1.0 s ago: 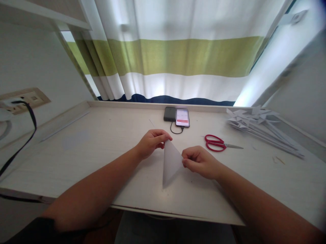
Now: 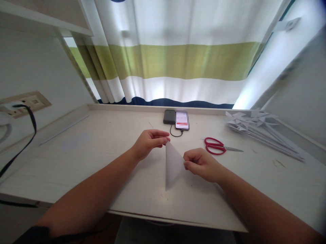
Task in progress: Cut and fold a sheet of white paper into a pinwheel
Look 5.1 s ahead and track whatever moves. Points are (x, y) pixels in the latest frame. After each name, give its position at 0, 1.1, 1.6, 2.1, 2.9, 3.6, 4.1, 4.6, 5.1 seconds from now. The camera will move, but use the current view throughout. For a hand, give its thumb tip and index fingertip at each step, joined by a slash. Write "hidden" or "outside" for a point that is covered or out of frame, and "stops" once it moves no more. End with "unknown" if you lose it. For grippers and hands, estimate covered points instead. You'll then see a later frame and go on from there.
white paper folded into a triangle: (173, 163) (172, 160) (174, 157) (176, 154) (182, 144) (177, 143) (174, 151) (171, 157) (173, 151)
left hand: (168, 140)/(168, 135) (173, 139)/(173, 145) (177, 145)/(173, 154) (176, 151)/(168, 156) (174, 161)/(169, 163) (180, 157)/(175, 161) (175, 142)/(169, 148) (172, 136)/(171, 140) (171, 135)/(171, 140)
right hand: (185, 166)/(190, 171) (184, 163)/(187, 169) (185, 161)/(188, 166) (187, 157)/(192, 164) (192, 148)/(196, 155) (188, 150)/(191, 155) (185, 156)/(191, 161) (182, 160)/(186, 163) (182, 156)/(187, 162)

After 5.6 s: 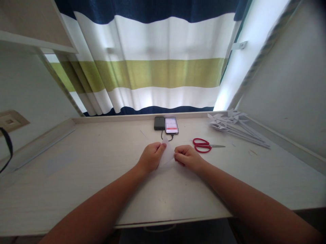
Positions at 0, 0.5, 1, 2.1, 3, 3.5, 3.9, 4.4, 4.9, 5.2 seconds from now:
white paper folded into a triangle: (167, 153) (168, 147) (170, 144) (181, 161) (172, 144) (172, 144) (174, 147) (174, 146) (172, 153) (170, 155)
left hand: (166, 144)/(161, 155) (169, 146)/(165, 157) (171, 149)/(166, 156) (172, 167)/(164, 170) (167, 151)/(161, 157) (167, 150)/(162, 157) (166, 150)/(162, 158) (167, 153)/(163, 159) (169, 161)/(169, 161) (173, 167)/(172, 169)
right hand: (175, 157)/(177, 162) (176, 152)/(178, 156) (173, 151)/(175, 158) (188, 132)/(187, 140) (185, 140)/(184, 149) (181, 148)/(183, 155) (181, 151)/(184, 157) (182, 149)/(186, 155) (181, 154)/(185, 160) (178, 157)/(184, 163)

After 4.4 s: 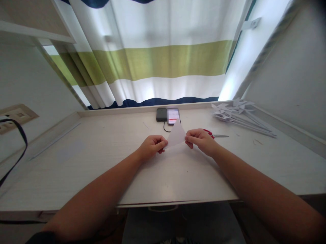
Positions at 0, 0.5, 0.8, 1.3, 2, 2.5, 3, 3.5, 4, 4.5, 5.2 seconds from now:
white paper folded into a triangle: (176, 136) (174, 142) (172, 144) (175, 140) (168, 136) (150, 125) (139, 123) (135, 127) (135, 132) stops
red-handled scissors: (212, 136) (212, 136) (212, 136) (212, 136) (212, 136) (192, 135) (194, 140) (181, 140) (180, 144) (182, 149) (182, 149)
left hand: (169, 143)/(165, 148) (171, 149)/(171, 150) (175, 155)/(174, 158) (173, 157)/(168, 156) (172, 146)/(170, 147) (157, 132)/(156, 131) (148, 125)/(148, 128) (150, 127)/(148, 128) (151, 130)/(150, 131) stops
right hand: (184, 139)/(188, 145) (182, 143)/(187, 149) (180, 146)/(186, 151) (183, 141)/(189, 145) (186, 133)/(187, 134) (191, 142)/(192, 144) (196, 143)/(198, 144) (180, 142)/(180, 142) (177, 159)/(178, 143) (176, 159)/(178, 145) (176, 159)/(179, 146)

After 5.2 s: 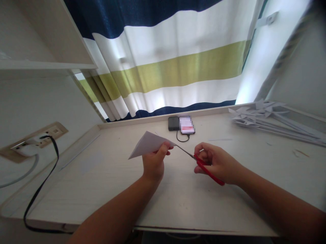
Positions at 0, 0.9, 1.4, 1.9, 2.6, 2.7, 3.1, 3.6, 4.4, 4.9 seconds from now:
left hand: (167, 142)/(166, 142) (168, 144)/(168, 145) (168, 143)/(168, 144) (168, 144)/(168, 145) (167, 144)/(168, 147) (168, 145)/(168, 148) (169, 146)/(170, 149) (169, 145)/(169, 149) (171, 146)/(172, 150) (171, 146)/(172, 151)
right hand: (194, 175)/(196, 159) (192, 176)/(195, 161) (192, 175)/(195, 162) (193, 180)/(195, 162) (194, 180)/(195, 163) (194, 180)/(196, 163) (194, 180)/(195, 164) (193, 178)/(195, 166) (190, 174)/(193, 166) (187, 175)/(192, 165)

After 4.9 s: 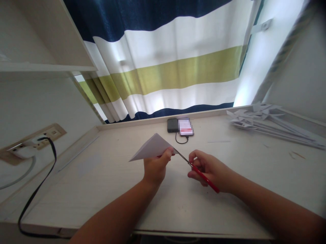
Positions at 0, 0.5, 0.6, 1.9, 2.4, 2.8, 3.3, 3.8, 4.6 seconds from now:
white paper folded into a triangle: (154, 147) (152, 148) (152, 148) (153, 148) (156, 151) (153, 147) (161, 146) (175, 151) (176, 151)
red-handled scissors: (195, 169) (195, 169) (195, 170) (196, 171) (195, 170) (196, 171) (197, 154) (202, 158) (202, 151)
left hand: (170, 148)/(172, 153) (169, 148)/(171, 152) (170, 149)/(170, 152) (171, 150)/(172, 153) (173, 152)/(175, 156) (170, 149)/(170, 151) (177, 154)/(176, 156) (191, 163)/(188, 161) (187, 164)/(186, 166)
right hand: (186, 177)/(191, 167) (189, 183)/(192, 166) (189, 183)/(193, 166) (188, 185)/(193, 168) (186, 179)/(189, 167) (188, 183)/(190, 168) (193, 159)/(192, 148) (190, 167)/(191, 149) (195, 157)/(196, 146)

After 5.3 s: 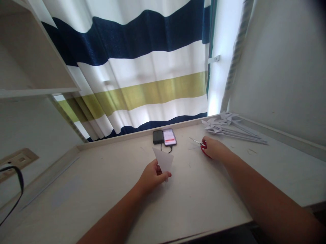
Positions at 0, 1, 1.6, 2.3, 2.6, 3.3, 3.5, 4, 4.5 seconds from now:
white paper folded into a triangle: (165, 161) (165, 158) (164, 152) (168, 153) (172, 151) (179, 167) (179, 169) (175, 159) (178, 164)
red-handled scissors: (202, 145) (198, 153) (208, 158) stops
left hand: (171, 175)/(168, 165) (168, 170)/(169, 163) (166, 162)/(166, 168) (170, 166)/(169, 171) (171, 167)/(170, 173) (174, 181)/(169, 184) (173, 181)/(168, 184) (172, 172)/(168, 177) (174, 176)/(170, 182)
right hand: (202, 147)/(203, 144) (197, 150)/(199, 151) (180, 157)/(177, 156) (174, 190)/(160, 163) (176, 173)/(164, 156) (191, 171)/(171, 164) (191, 145)/(177, 143) (174, 166)/(174, 169) (182, 159)/(178, 160)

